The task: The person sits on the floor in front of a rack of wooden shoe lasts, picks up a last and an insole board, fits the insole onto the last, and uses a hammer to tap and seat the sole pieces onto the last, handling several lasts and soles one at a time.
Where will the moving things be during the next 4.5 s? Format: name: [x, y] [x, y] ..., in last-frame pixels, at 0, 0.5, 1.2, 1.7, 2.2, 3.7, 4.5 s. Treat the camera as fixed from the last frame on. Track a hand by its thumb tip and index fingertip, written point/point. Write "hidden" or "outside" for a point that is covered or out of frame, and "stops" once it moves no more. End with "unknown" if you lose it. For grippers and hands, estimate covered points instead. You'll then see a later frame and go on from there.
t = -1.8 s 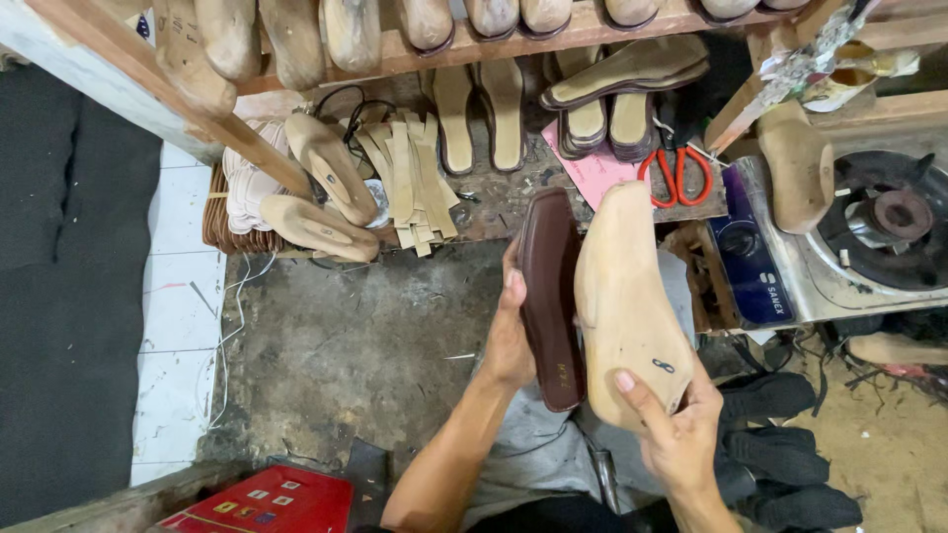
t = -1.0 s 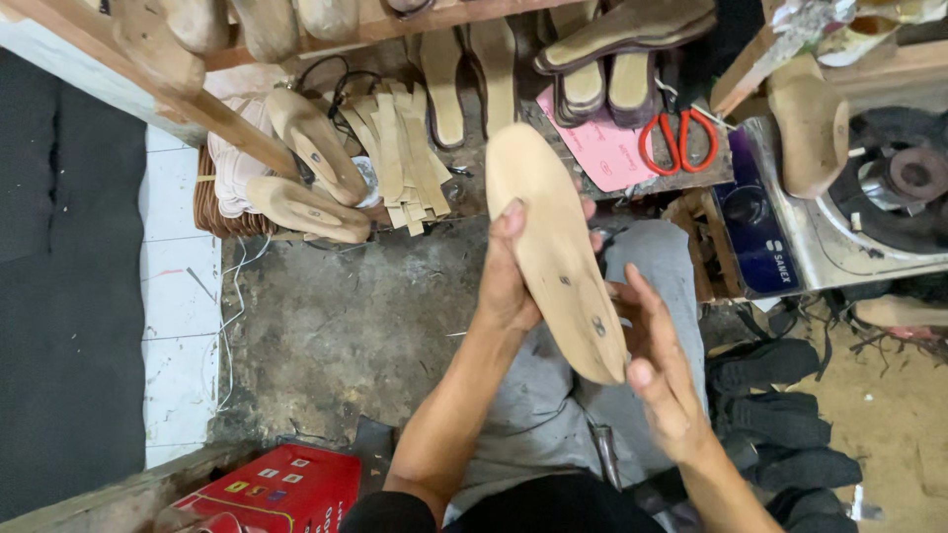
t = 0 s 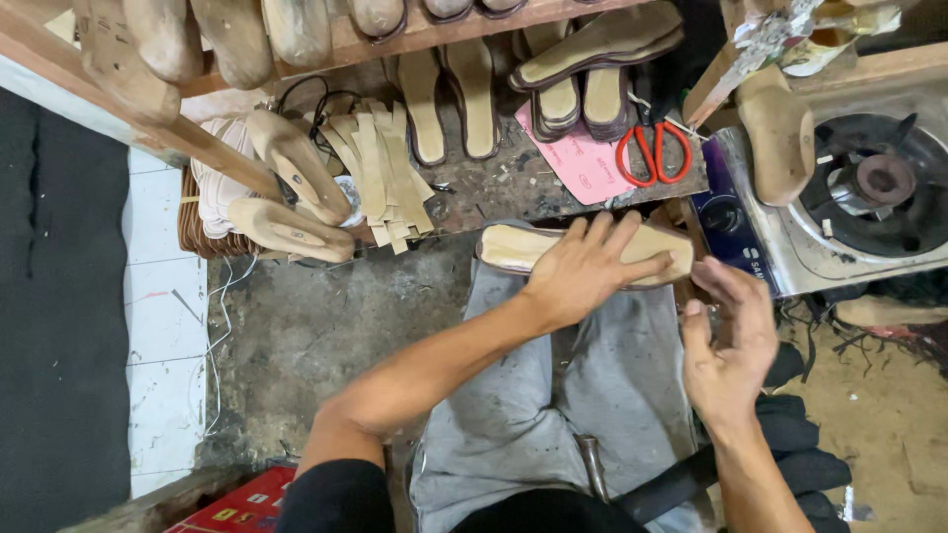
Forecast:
wooden shoe last marked 8: [592, 269] [606, 298] [604, 302] [626, 328] [635, 320] hidden hidden
brown and tan insole: [585, 252] [603, 283] [611, 329] [634, 358] [642, 350] [636, 294] [616, 264]
black-handled hammer: [652, 493] [652, 493] [652, 493] [652, 493] [652, 493] [652, 493] [684, 481]
left hand: [627, 278]/[675, 250] [639, 269]/[659, 223] [548, 359]/[546, 299] [562, 390]/[560, 331] [574, 378]/[572, 319] [560, 325]/[552, 269] [555, 292]/[552, 238]
right hand: [696, 308]/[711, 268] [672, 347]/[614, 304] [667, 322]/[626, 298] [549, 246]/[542, 243] [563, 248]/[555, 239] [554, 291]/[549, 271] [733, 482]/[695, 443]

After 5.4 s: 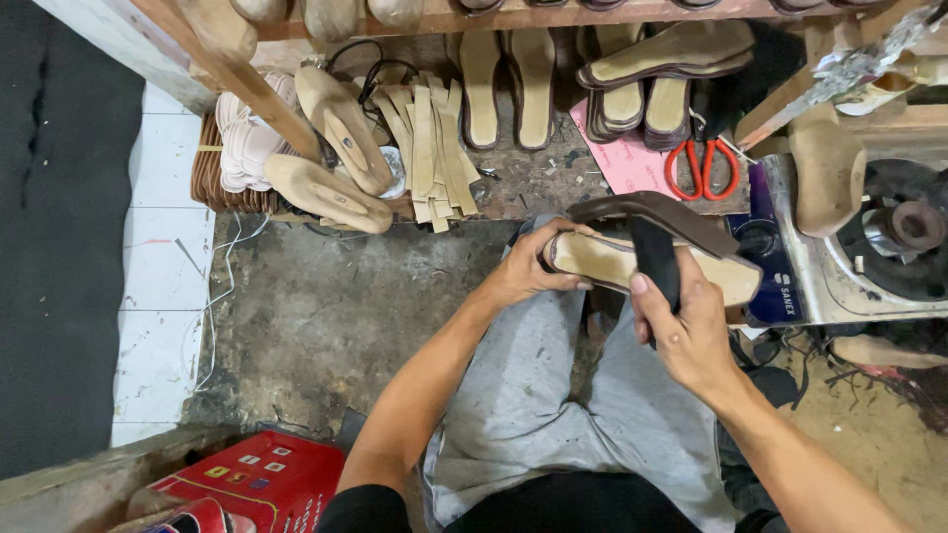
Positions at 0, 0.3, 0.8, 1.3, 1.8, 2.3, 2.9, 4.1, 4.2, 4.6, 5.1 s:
wooden shoe last marked 8: hidden hidden [658, 250] [685, 316] [621, 314] [630, 315] [817, 187] [785, 166] [786, 166] [856, 133] [892, 156]
brown and tan insole: [652, 268] [652, 266] [638, 273] [661, 247] [579, 237] [585, 248] [750, 149] [729, 150] [730, 150] [790, 106] [821, 126]
black-handled hammer: [656, 255] [639, 265] [677, 493] [743, 496] stops
left hand: [580, 286]/[583, 234] [578, 284]/[576, 232] [587, 277]/[629, 236] [700, 344]/[699, 232] [619, 287]/[659, 228] [612, 277]/[572, 180] [540, 280]/[547, 248] [540, 285]/[558, 266] stops
right hand: [639, 266]/[642, 265] [617, 282]/[630, 264] [679, 481]/[680, 458] [635, 408]/[692, 360] [595, 403]/[657, 354] [607, 400]/[673, 350] [734, 293]/[867, 237] [728, 255]/[837, 191] [729, 256]/[838, 192] [776, 239]/[915, 169] [802, 259]/[945, 192]

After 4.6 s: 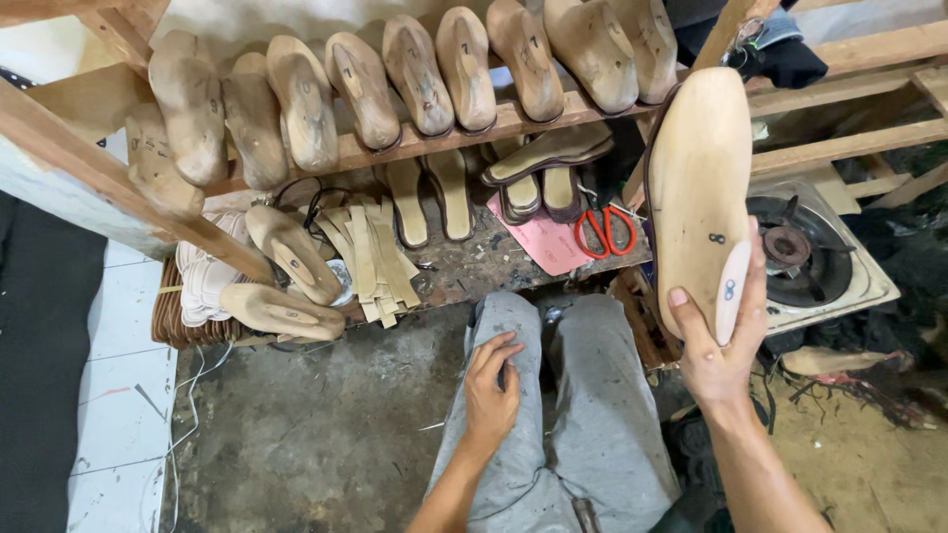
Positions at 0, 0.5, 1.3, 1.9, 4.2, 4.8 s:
wooden shoe last marked 8: [701, 204] [731, 216] [737, 216] [779, 199] hidden hidden
brown and tan insole: [650, 192] [677, 202] [683, 200] [717, 180] hidden hidden
pale wooden shoe last: hidden hidden hidden hidden [480, 318] [453, 321]
left hand: [509, 366]/[519, 346] [509, 369]/[522, 350] [508, 371]/[520, 353] [508, 371]/[520, 353] [417, 357]/[458, 320] [426, 370]/[449, 331]
right hand: [674, 292]/[748, 223] [699, 303]/[776, 236] [708, 304]/[783, 238] [735, 295]/[820, 229] unknown

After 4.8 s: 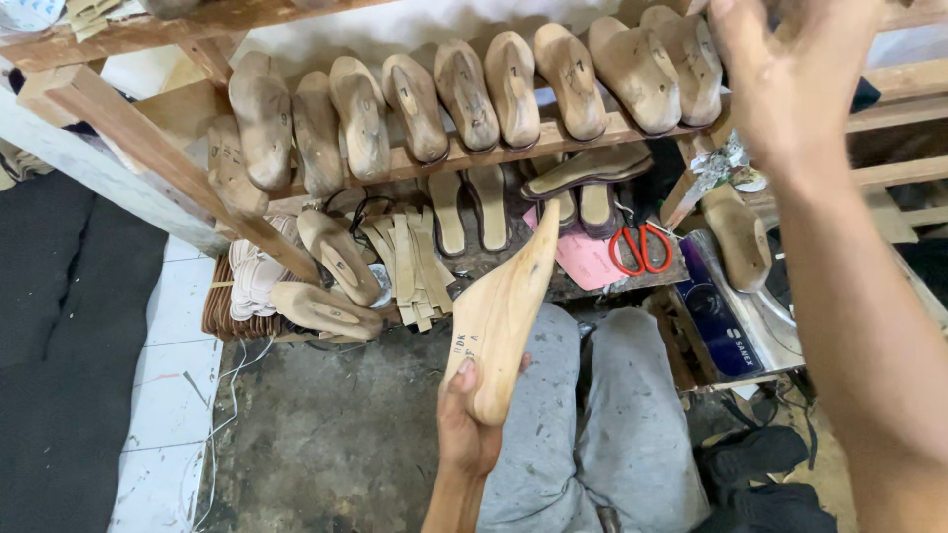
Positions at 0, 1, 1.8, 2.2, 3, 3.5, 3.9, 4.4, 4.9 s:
pale wooden shoe last: [501, 318] [576, 338] [790, 324] [840, 287] [833, 278] stops
tan wooden shoe last: [736, 238] [736, 238] [736, 238] [736, 238] [768, 258] [634, 351] [637, 351] [631, 353] [615, 357]
brown and tan insole: [587, 167] [587, 167] [587, 167] [587, 167] [587, 167] [597, 171] [594, 164] [516, 355] [534, 356]
left hand: [468, 367]/[490, 332] [609, 432]/[558, 354] [530, 412]/[530, 376] [533, 407]/[536, 374] [520, 348]/[522, 320] [579, 194]/[568, 149] [573, 193]/[566, 157] [523, 383]/[522, 321] [486, 335]/[517, 304]

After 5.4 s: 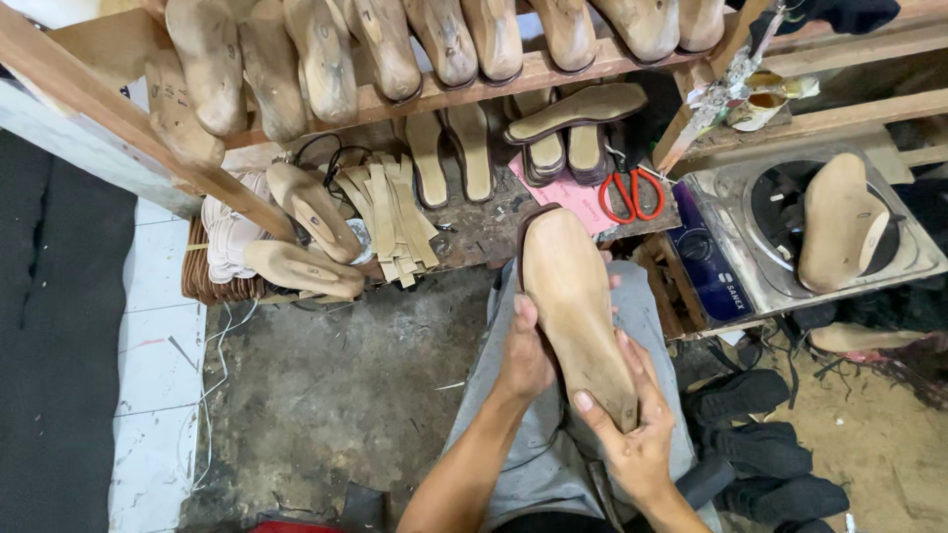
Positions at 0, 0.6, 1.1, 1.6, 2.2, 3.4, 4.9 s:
tan wooden shoe last: [578, 315] [556, 303] [533, 270] [600, 309] hidden hidden hidden
brown and tan insole: [524, 266] hidden hidden [587, 277] [585, 290] [582, 309] [583, 308]
left hand: [532, 302]/[569, 255] [533, 286]/[576, 252] [489, 219]/[553, 218] [615, 319]/[646, 265] [612, 276]/[623, 239] [530, 337]/[520, 289] [533, 334]/[523, 286]
right hand: [582, 397]/[619, 338] [596, 394]/[614, 326] [578, 370]/[592, 318] [650, 346]/[676, 308] [623, 345]/[590, 301] [528, 224]/[521, 221] [512, 251]/[502, 242]

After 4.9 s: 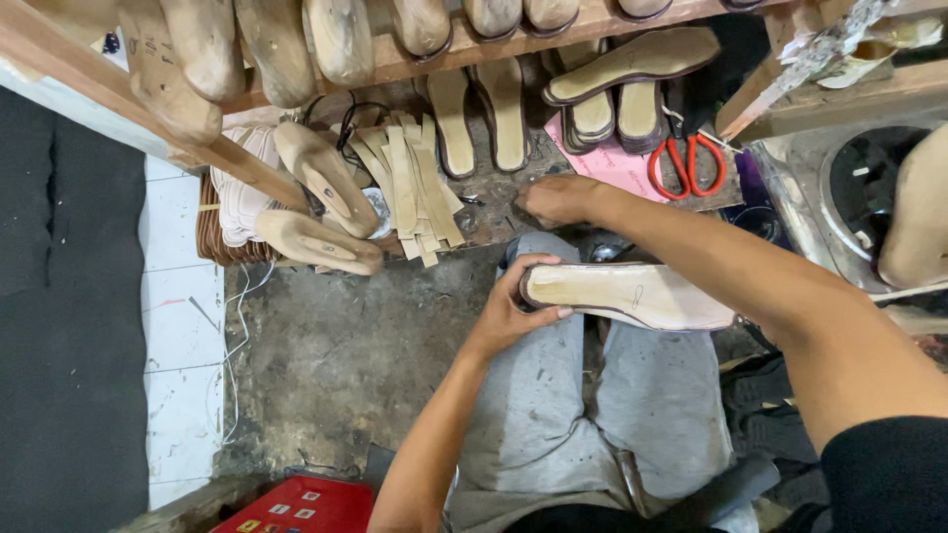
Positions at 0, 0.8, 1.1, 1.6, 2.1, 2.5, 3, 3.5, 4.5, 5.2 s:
black-handled hammer: [708, 500] [708, 500] [708, 500] [708, 500] [689, 493] [658, 301] [622, 294] [636, 285] outside outside
tan wooden shoe last: hidden [671, 250] hidden hidden hidden hidden hidden hidden [690, 314] [641, 349]
brown and tan insole: [628, 295] [633, 288] [631, 290] [635, 283] [627, 289] [641, 286] [637, 288] [640, 288] [663, 275] [586, 281]
left hand: [566, 315]/[557, 262] [571, 307]/[561, 255] [569, 309]/[560, 259] [571, 304]/[560, 250] [567, 308]/[561, 256] [580, 306]/[573, 253] [575, 307]/[567, 259] [576, 306]/[569, 256] [647, 327]/[714, 259] [635, 350]/[693, 273]
right hand: [542, 217]/[532, 207] [566, 258]/[564, 249] [562, 259]/[560, 250] [559, 286]/[556, 253] [719, 508]/[684, 453] [646, 324]/[656, 302] [623, 303]/[632, 266] [624, 296]/[637, 289] [710, 406]/[733, 370] [611, 428]/[691, 404]

